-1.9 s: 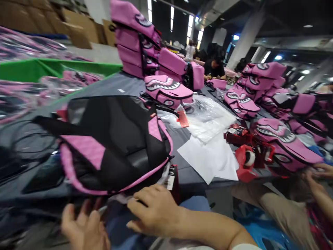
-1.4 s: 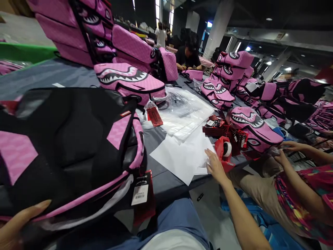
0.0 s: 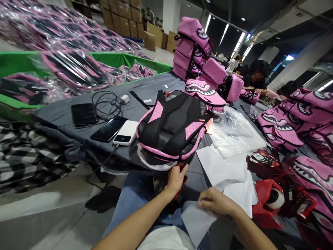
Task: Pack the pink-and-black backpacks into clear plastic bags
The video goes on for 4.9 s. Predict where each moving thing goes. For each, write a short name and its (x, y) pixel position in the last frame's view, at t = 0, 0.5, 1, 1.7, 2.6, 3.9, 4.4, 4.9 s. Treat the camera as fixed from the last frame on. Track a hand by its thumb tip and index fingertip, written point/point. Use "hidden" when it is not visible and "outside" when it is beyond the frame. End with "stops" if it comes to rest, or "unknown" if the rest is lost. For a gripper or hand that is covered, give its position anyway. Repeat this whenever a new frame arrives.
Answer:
white tissue paper sheet: (197, 221) (191, 189) (185, 181) (176, 179) (175, 183) (189, 179) stops
left hand: (188, 168)/(185, 172) (182, 176)/(182, 183) (174, 172)/(171, 168) (176, 166)/(176, 165) unknown
right hand: (202, 207)/(204, 212) (179, 161)/(185, 168) (180, 167)/(178, 167) (179, 166)/(177, 170) (180, 163)/(179, 166) (192, 170)/(192, 171) (279, 212)/(273, 221) (258, 214)/(258, 229)

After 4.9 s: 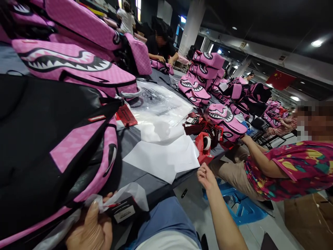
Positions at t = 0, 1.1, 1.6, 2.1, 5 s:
pink-and-black backpack: (52, 153) (52, 153) (52, 153) (52, 153) (71, 159)
white tissue paper sheet: (125, 195) (120, 201) (123, 200) (115, 206) hidden
right hand: (200, 161)/(204, 169) (107, 186)/(108, 191) (109, 188)/(108, 189) (97, 198)/(99, 197) (48, 231)/(77, 208)

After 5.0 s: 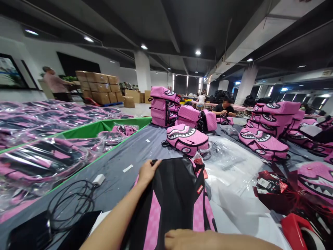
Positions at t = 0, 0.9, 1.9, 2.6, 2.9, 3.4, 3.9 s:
pink-and-black backpack: (174, 205) (169, 202) (168, 220) (171, 216) (170, 244) (173, 233) (171, 215)
left hand: (159, 156)/(153, 165) (202, 173)/(202, 174) unknown
right hand: outside (197, 176)/(197, 175) (175, 170)/(177, 164) (182, 180)/(181, 167) (184, 190)/(181, 180) (179, 177)/(181, 172) (188, 165)/(186, 160)

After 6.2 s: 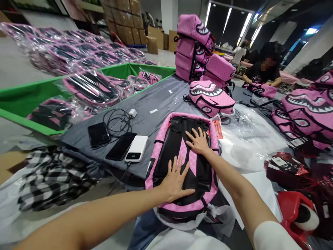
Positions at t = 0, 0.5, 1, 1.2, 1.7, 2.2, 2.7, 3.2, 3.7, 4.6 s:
pink-and-black backpack: (183, 163) (181, 174) (179, 161) (183, 168) stops
clear plastic bag: (245, 132) (245, 132) (245, 132) (245, 132) (247, 133) (275, 107) (243, 141) (227, 167) (172, 121) hidden
left hand: (194, 189)/(189, 162) (185, 141)/(183, 130) (191, 146)/(192, 136) (191, 149)/(193, 138) (191, 150)/(194, 137) (193, 147)/(194, 137) (199, 132)/(226, 139) (205, 147)/(201, 147) unknown
right hand: (186, 141)/(186, 131) (183, 151)/(184, 139) (203, 132)/(202, 128) (223, 125)/(221, 125) (233, 123)/(233, 124) (313, 42)/(312, 47) (300, 117)/(296, 121) (253, 183)/(250, 187) (227, 121)/(228, 123) unknown

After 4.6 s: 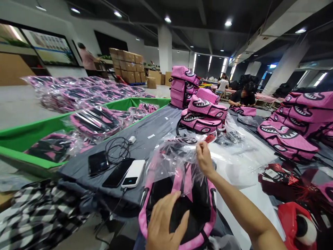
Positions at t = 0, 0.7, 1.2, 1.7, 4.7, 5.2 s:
clear plastic bag: hidden (172, 184) (181, 162) (178, 119) (168, 175) (168, 175)
left hand: (182, 202)/(175, 187) (126, 208)/(131, 201) (145, 169)/(142, 173) (144, 130)/(145, 130) unknown

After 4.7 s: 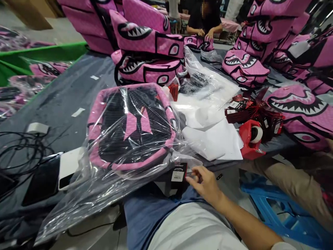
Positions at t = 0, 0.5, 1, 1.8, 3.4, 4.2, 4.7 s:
pink-and-black backpack: (133, 126) (133, 126) (133, 126) (133, 126) (134, 126) (128, 122) (128, 122)
clear plastic bag: (122, 149) (122, 149) (122, 149) (122, 149) (140, 146) (146, 137) (146, 149)
right hand: (188, 178)/(190, 172) (186, 176)/(187, 177) (192, 170)/(193, 173) (197, 186)/(201, 173) (207, 151)/(204, 152) (203, 146)/(208, 141) (213, 151)/(218, 158)

